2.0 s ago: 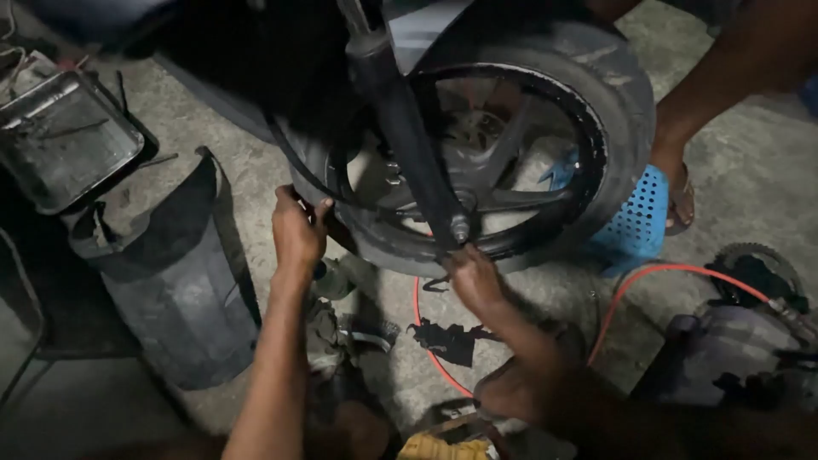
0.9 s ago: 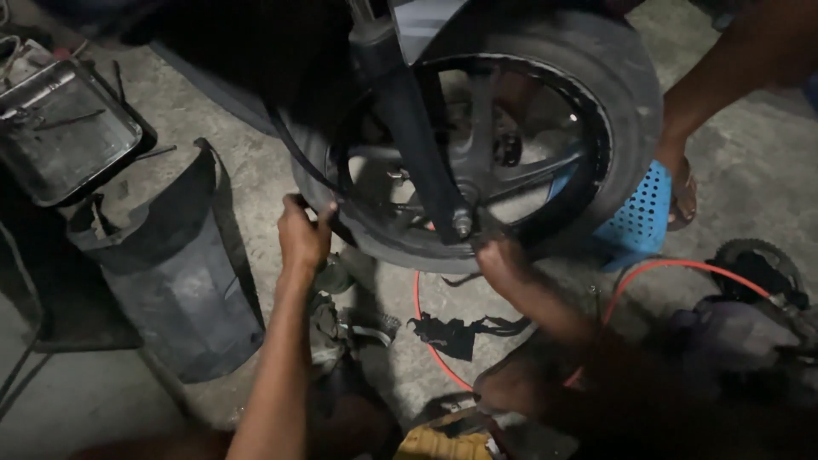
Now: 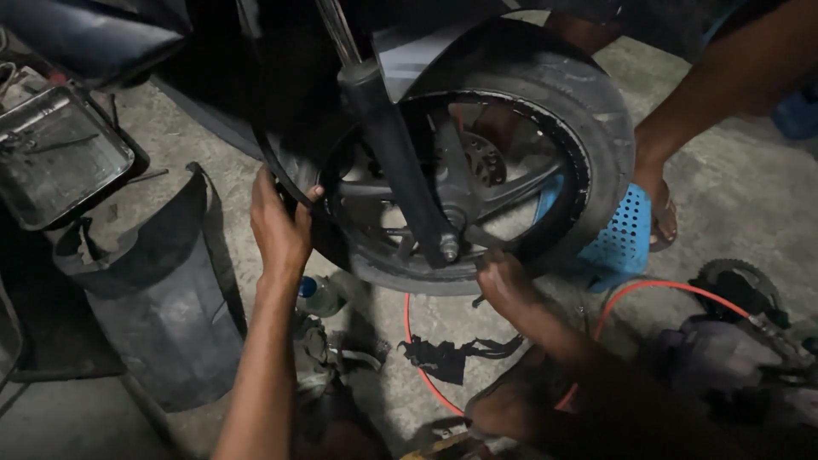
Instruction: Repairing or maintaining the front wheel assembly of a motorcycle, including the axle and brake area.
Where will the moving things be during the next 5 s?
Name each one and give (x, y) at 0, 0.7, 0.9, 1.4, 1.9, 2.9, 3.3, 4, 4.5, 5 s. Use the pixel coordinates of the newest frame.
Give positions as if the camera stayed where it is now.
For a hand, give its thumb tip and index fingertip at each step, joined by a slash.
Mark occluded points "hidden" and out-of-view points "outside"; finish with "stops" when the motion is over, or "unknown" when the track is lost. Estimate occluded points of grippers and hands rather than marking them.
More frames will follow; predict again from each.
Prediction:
small frayed black rag: (487, 264) (488, 263) (487, 264) (489, 258) (490, 259) (443, 266) (471, 262) (481, 269) (441, 270) (456, 262)
left hand: (318, 183)/(270, 160) (325, 185)/(277, 162) (323, 184)/(276, 163) (325, 186)/(278, 161) (325, 184)/(278, 161) (330, 188)/(286, 171) (332, 205)/(284, 187) (326, 182)/(285, 160) (326, 181)/(284, 164) (330, 186)/(289, 170)
right hand: (488, 270)/(493, 274) (483, 269)/(487, 269) (483, 269)/(487, 271) (483, 272)/(486, 273) (490, 272)/(493, 275) (439, 276)/(436, 273) (475, 268)/(474, 272) (484, 286)/(487, 291) (439, 275)/(437, 277) (453, 268)/(453, 270)

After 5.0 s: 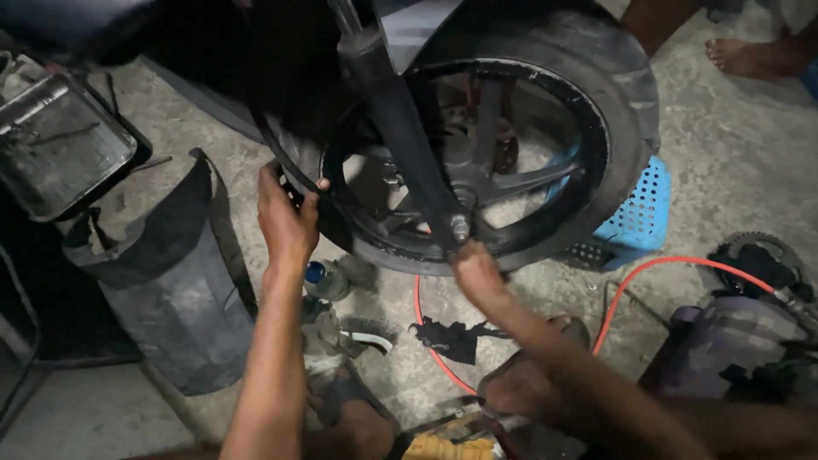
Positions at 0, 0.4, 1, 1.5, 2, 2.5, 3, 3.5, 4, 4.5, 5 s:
small frayed black rag: (460, 253) (487, 242) (497, 237) (469, 256) (427, 259) (433, 253) (486, 248) (518, 236) (409, 248) (469, 256) (421, 262)
left hand: (325, 179)/(282, 164) (327, 186)/(286, 171) (331, 196)/(294, 183) (332, 175)/(283, 159) (327, 156)/(283, 136) (325, 164)/(288, 157) (321, 172)/(287, 165) (323, 172)/(291, 165) (326, 178)/(296, 173) stops
right hand: (457, 259)/(457, 261) (488, 256)/(488, 258) (494, 252)/(495, 257) (475, 257)/(475, 261) (433, 276)/(431, 264) (438, 266)/(437, 262) (487, 258)/(486, 261) (507, 254)/(514, 258) (411, 258)/(403, 253) (472, 263)/(471, 264) (421, 269)/(415, 261)

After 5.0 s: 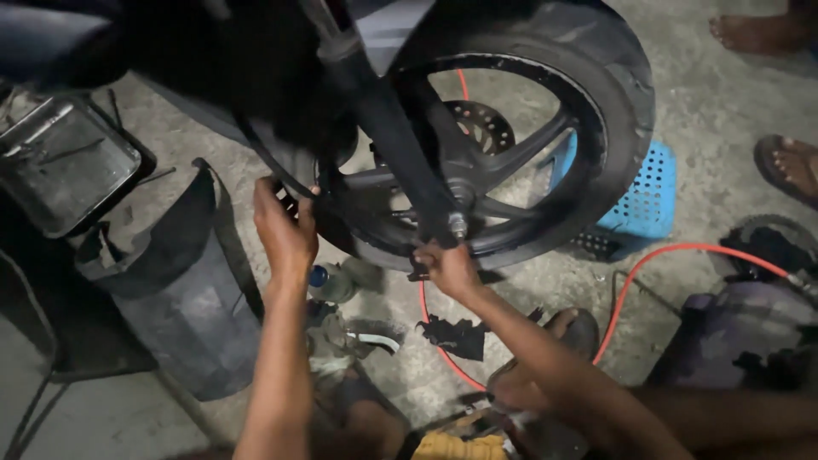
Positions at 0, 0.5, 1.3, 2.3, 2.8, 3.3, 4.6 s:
small frayed black rag: (421, 261) (455, 259) (447, 277) (524, 223) (519, 242) (461, 245) (497, 228)
left hand: (312, 188)/(281, 184) (370, 243)/(356, 246) (438, 275)/(436, 271) (350, 231)/(347, 234) (306, 173)/(272, 152) (307, 152)/(275, 142) (306, 163)/(265, 140)
right hand: (421, 267)/(414, 260) (464, 253)/(474, 248) (450, 262)/(452, 264) (514, 222)/(521, 219) (513, 236)/(515, 232) (457, 265)/(454, 258) (489, 239)/(499, 243)

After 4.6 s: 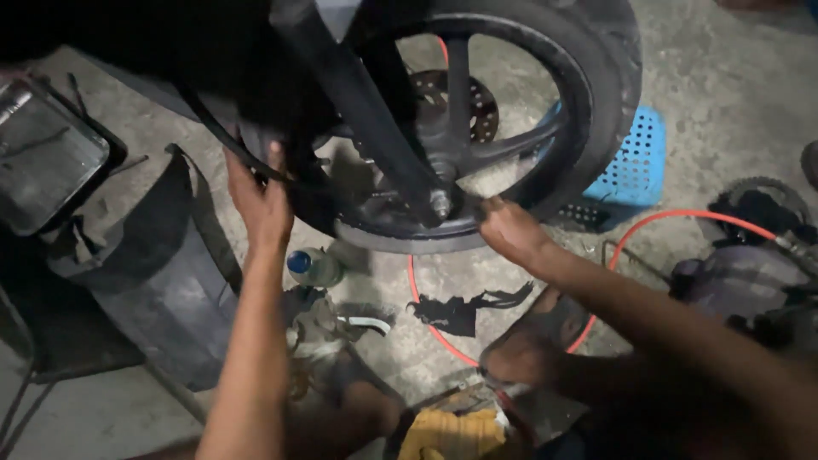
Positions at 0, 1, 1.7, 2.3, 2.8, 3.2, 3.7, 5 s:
small frayed black rag: (483, 212) (505, 209) (461, 231) (454, 228) (463, 228) (449, 228) (397, 220) (449, 233)
left hand: (278, 148)/(234, 124) (292, 180)/(255, 161) (291, 192)/(262, 176) (280, 138)/(248, 114) (281, 144)/(240, 122) (280, 148)/(248, 133) (286, 156)/(255, 141) (284, 162)/(260, 143)
right hand: (475, 224)/(486, 228) (496, 214)/(504, 212) (460, 233)/(462, 237) (455, 237)/(455, 236) (456, 233)/(457, 235) (444, 234)/(445, 240) (396, 232)/(396, 230) (445, 236)/(444, 235)

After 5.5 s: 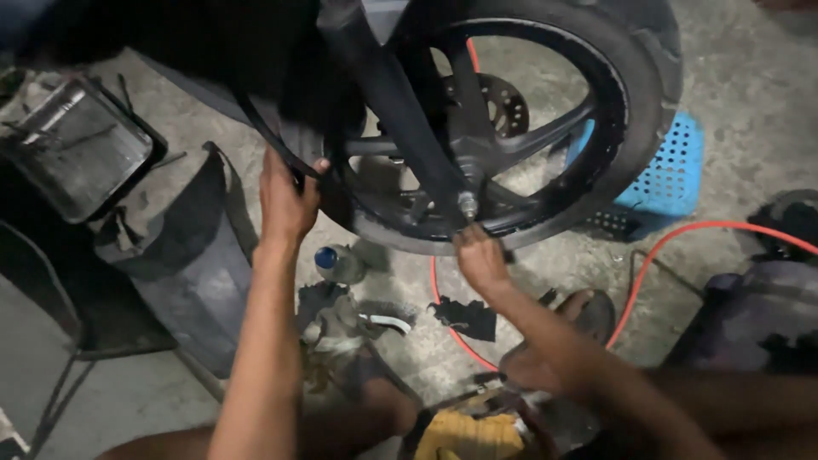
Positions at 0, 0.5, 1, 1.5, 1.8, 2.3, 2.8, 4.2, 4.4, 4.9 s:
small frayed black rag: (465, 235) (475, 228) (497, 218) (464, 237) (479, 226) (471, 231) (410, 233) (430, 225) (457, 233) (356, 210)
left hand: (323, 157)/(285, 129) (324, 170)/(288, 141) (345, 179)/(316, 159) (327, 146)/(282, 114) (326, 145)/(286, 122) (321, 142)/(283, 116) (328, 141)/(286, 115) (325, 155)/(271, 122) stops
right hand: (455, 237)/(456, 236) (472, 233)/(472, 233) (497, 222)/(497, 226) (463, 242)/(462, 243) (471, 235)/(477, 238) (466, 233)/(466, 235) (414, 232)/(406, 231) (424, 227)/(425, 228) (449, 244)/(449, 247) (346, 207)/(347, 204)

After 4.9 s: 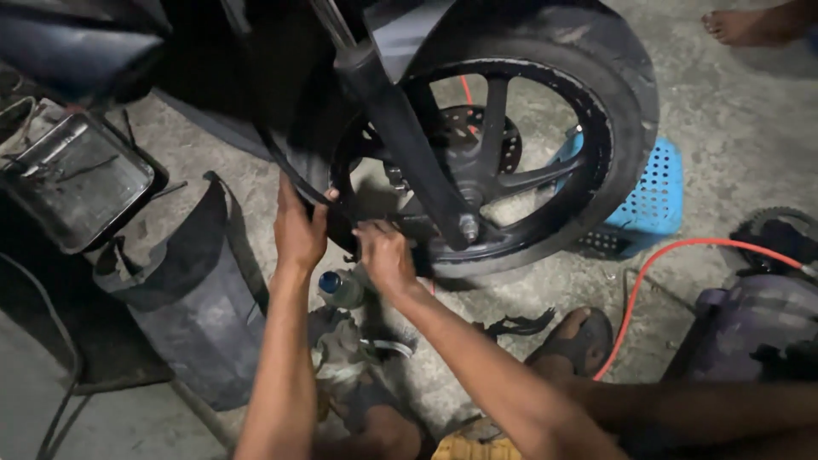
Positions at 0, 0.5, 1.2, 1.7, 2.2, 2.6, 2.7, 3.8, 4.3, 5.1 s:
small frayed black rag: (364, 234) (458, 261) (475, 253) (383, 240) (413, 242) (360, 208) (362, 207) (374, 240) (379, 236) (361, 235)
left hand: (336, 185)/(284, 157) (339, 185)/(286, 154) (332, 186)/(282, 163) (339, 186)/(285, 159) (335, 186)/(285, 166) (320, 178)/(288, 161) (320, 178)/(290, 160) (327, 183)/(294, 160) stops
right hand: (355, 231)/(356, 228) (453, 264)/(453, 264) (474, 264)/(476, 264) (378, 247)/(377, 243) (402, 253)/(401, 249) (346, 204)/(347, 206) (346, 204)/(348, 205) (374, 234)/(371, 230) (374, 235)/(374, 234) (358, 223)/(359, 226)

